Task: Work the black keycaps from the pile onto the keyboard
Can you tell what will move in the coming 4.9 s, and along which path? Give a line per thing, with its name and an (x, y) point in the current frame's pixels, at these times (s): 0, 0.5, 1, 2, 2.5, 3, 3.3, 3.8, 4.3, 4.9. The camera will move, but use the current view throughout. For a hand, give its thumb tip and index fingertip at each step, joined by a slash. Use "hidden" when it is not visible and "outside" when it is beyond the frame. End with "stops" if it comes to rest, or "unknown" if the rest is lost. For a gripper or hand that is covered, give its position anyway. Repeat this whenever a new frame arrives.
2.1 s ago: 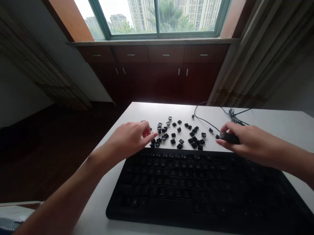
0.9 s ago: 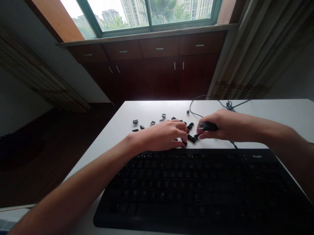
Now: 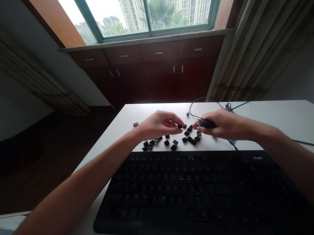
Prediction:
black-handled multi-tool: (206, 123) (205, 124) (199, 129) (205, 125) (207, 129) (206, 127) (206, 131) (208, 129) (207, 130) (206, 134)
black keycap: (181, 126) (180, 123) (180, 125) (178, 134) (177, 134) hidden hidden hidden hidden hidden
black keycap: (184, 140) (184, 140) (184, 140) (184, 140) (184, 140) (185, 140) (185, 140) (184, 132) (182, 134) (183, 140)
left hand: (184, 132)/(184, 127) (185, 129)/(184, 124) (183, 132)/(184, 125) (179, 136)/(181, 133) (177, 136)/(180, 134) (186, 142)/(187, 140) (184, 142)/(188, 142) (182, 135)/(186, 132) (185, 140)/(188, 134) (185, 144)/(188, 141)
right hand: (198, 132)/(203, 134) (194, 134)/(195, 131) (193, 137)/(198, 135) (196, 134)/(198, 131) (201, 136)/(201, 135) (201, 134)/(205, 134) (199, 142)/(200, 138) (201, 138)/(203, 134) (199, 142)/(203, 136) (201, 144)/(199, 143)

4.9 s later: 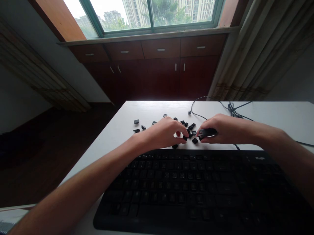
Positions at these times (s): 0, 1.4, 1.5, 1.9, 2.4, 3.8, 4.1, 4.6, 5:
black-handled multi-tool: (208, 133) (209, 132) (209, 132) (208, 133) (218, 124) outside outside outside outside
black keycap: (201, 138) (201, 139) (201, 139) (202, 138) (212, 130) hidden hidden (278, 187) (273, 186)
left hand: (186, 143)/(189, 139) (185, 143)/(188, 144) (185, 143)/(188, 143) (186, 145)/(188, 143) (187, 144)/(188, 143) (196, 189)/(212, 195) (285, 201)/(281, 185) (270, 188)/(277, 184) (271, 198)/(282, 199)
right hand: (203, 142)/(201, 142) (205, 142)/(200, 140) (205, 142)/(200, 140) (206, 142)/(203, 141) (214, 137)/(214, 131) (297, 200)/(284, 183) outside (296, 201)/(285, 190) (302, 201)/(285, 194)

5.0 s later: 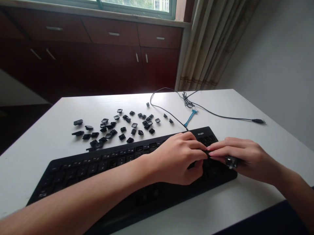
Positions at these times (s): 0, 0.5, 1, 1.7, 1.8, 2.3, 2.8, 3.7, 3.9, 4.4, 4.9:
black-handled multi-tool: (233, 162) (254, 136) (232, 138) (220, 141) (222, 142) (245, 123) (185, 116) (162, 128) (164, 124) stops
black keycap: hidden hidden hidden hidden hidden hidden (127, 141) (125, 142) (123, 132) (117, 116) (123, 117)
left hand: (202, 163)/(210, 161) (204, 159)/(209, 155) (199, 145)/(203, 142) (196, 131)/(198, 130) (196, 131)/(199, 130) (200, 131)/(200, 126) (126, 133)/(131, 131) (127, 143)/(129, 143) (121, 134)/(127, 135) (119, 121)/(124, 116) (125, 123)/(130, 115)
right hand: (222, 158)/(212, 157) (251, 113)/(263, 142) (217, 125)/(234, 151) (196, 136)/(214, 158) (201, 136)/(217, 159) (234, 101)/(251, 126) (172, 125)/(181, 126) (157, 136)/(158, 134) (157, 133)/(155, 127) (151, 129)/(153, 127) (155, 128)/(150, 124)

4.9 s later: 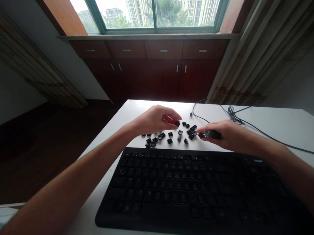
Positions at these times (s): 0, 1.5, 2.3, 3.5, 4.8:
black-handled multi-tool: (212, 134) (217, 135) (217, 133) (233, 142) outside
black keycap: (177, 123) hidden hidden (215, 141) (276, 196)
black keycap: (201, 135) (198, 138) (208, 139) stops
left hand: (179, 129)/(182, 122) (196, 143)/(190, 127) (180, 136)/(180, 134) (216, 140)/(207, 135) outside/(282, 214)
right hand: (203, 139)/(195, 134) (201, 145)/(194, 136) (208, 144)/(206, 136) (220, 146)/(210, 140) (299, 218)/(282, 195)

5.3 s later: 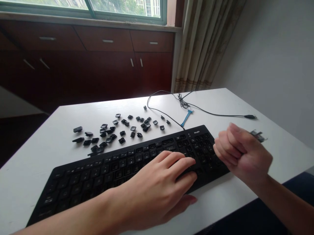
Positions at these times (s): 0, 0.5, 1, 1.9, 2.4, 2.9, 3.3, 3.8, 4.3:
black-handled multi-tool: (243, 144) (227, 146) (254, 144) (157, 114) (158, 113) (155, 115) (157, 115) stops
left hand: (195, 198)/(195, 179) (169, 205)/(177, 188) (168, 204)/(175, 188) (133, 122)/(140, 119) (136, 120)/(144, 117) (137, 121)/(143, 120) (135, 121)/(139, 120) (135, 119)/(138, 120) (137, 120)/(142, 114)
right hand: (231, 124)/(245, 153) (206, 137)/(219, 159) (235, 124)/(250, 151) (153, 119)/(147, 118) (152, 118)/(154, 118) (150, 118)/(148, 117) (151, 120)/(151, 119) (151, 119)/(149, 118) (152, 120)/(153, 119)

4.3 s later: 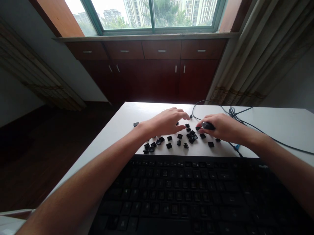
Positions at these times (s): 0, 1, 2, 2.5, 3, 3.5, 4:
black-handled multi-tool: (208, 126) (216, 141) (214, 151) (225, 132) (220, 135) (244, 135) (246, 140)
black keycap: (211, 144) (201, 146) (203, 160) hidden hidden hidden hidden
left hand: (185, 128)/(190, 122) (190, 133)/(191, 132) (192, 146)/(194, 149) (206, 174)/(212, 173) (203, 168)/(211, 168) (200, 167)/(215, 153) (203, 167)/(211, 168)
right hand: (200, 131)/(198, 129) (206, 149)/(203, 149) (206, 163)/(212, 163) (212, 148)/(219, 145) (210, 150)/(217, 148) (220, 115)/(236, 142) (220, 118)/(241, 140)

